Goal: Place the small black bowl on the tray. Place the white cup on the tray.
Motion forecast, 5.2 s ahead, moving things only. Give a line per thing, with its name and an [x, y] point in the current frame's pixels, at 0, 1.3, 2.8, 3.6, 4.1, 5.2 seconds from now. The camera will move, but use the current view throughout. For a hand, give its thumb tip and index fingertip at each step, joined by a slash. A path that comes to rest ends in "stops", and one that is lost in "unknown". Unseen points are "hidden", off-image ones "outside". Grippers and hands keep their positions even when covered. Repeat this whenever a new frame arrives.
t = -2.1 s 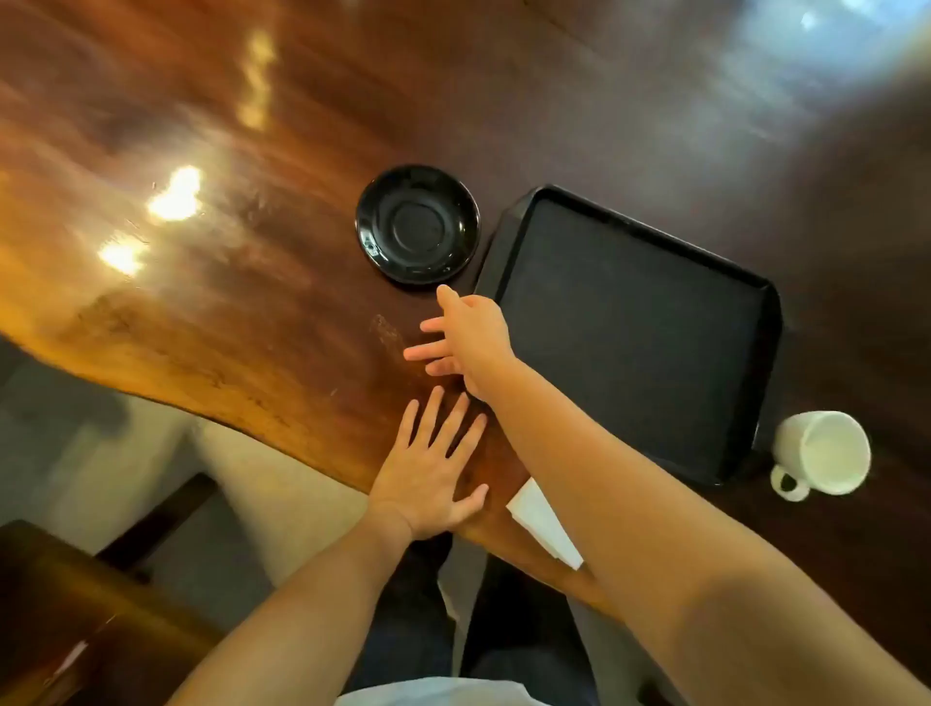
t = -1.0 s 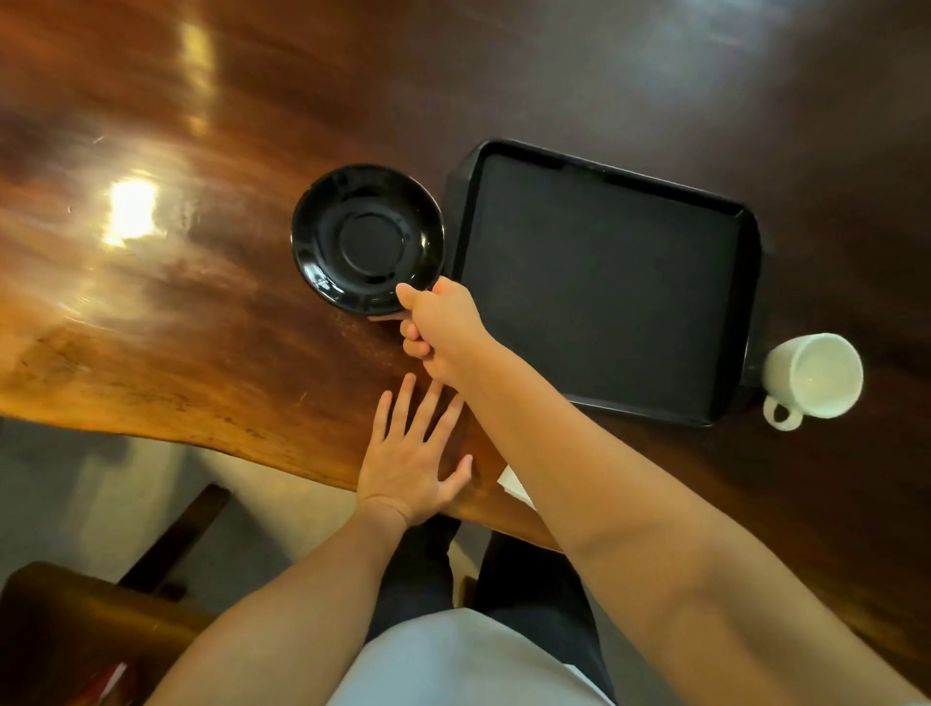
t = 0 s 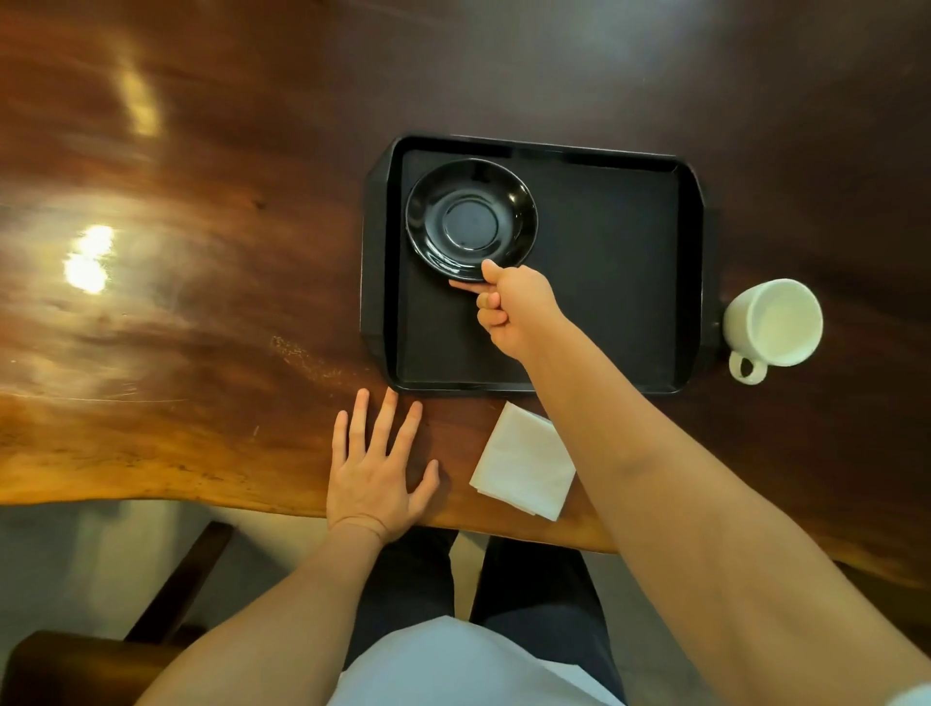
white cup: [774, 325] [774, 325] [769, 292] [664, 214] [652, 222] [655, 234]
right hand: [486, 277]/[480, 276] [753, 363]/[739, 379] [758, 327]/[739, 335] [656, 250]/[649, 262] [648, 255]/[640, 267] [571, 440]/[577, 424]

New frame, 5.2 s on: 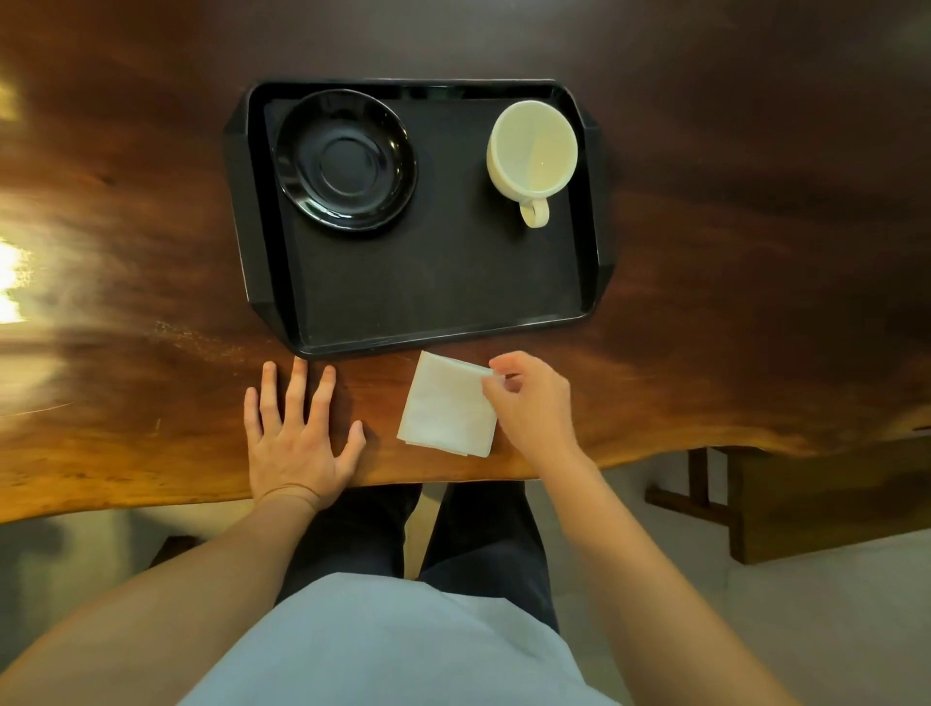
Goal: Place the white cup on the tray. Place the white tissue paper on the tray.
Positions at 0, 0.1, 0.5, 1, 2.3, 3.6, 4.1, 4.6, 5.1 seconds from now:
white cup: [531, 153] [531, 153] [531, 153] [531, 153] [531, 153] [531, 153] [536, 166] [555, 131] [554, 133]
folded white tissue paper: [449, 405] [449, 403] [446, 404] [439, 384] [448, 274] [428, 288] stops
left hand: [361, 419]/[325, 371] [362, 418]/[325, 370] [361, 419]/[326, 369] [362, 420]/[326, 369] [363, 420]/[323, 371] [390, 401]/[327, 360] stops
right hand: [485, 375]/[492, 360] [463, 398]/[479, 366] [452, 411]/[473, 360] [452, 368]/[453, 353] [480, 275]/[490, 251] [523, 247]/[533, 249] [522, 220]/[518, 231] [543, 187]/[541, 198] [438, 232]/[435, 243]

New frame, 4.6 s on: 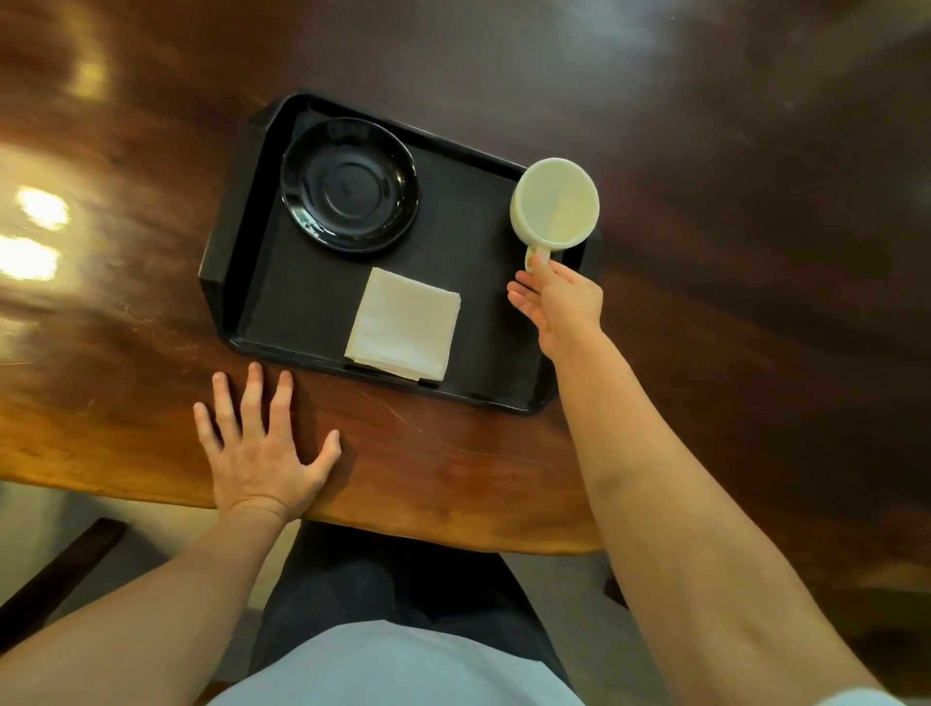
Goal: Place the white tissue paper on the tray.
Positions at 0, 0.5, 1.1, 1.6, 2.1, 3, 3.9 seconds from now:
small black bowl: [351, 186] [351, 186] [350, 185] [342, 164] stops
folded white tissue paper: [403, 325] [403, 325] [403, 325] [403, 325] [403, 325] [431, 317] [429, 321]
right hand: [532, 255]/[531, 265] [417, 276]/[412, 286] [397, 244]/[386, 256] [396, 238]/[389, 243] [415, 273]/[425, 251] [468, 314]/[473, 314] [453, 352]/[476, 328]

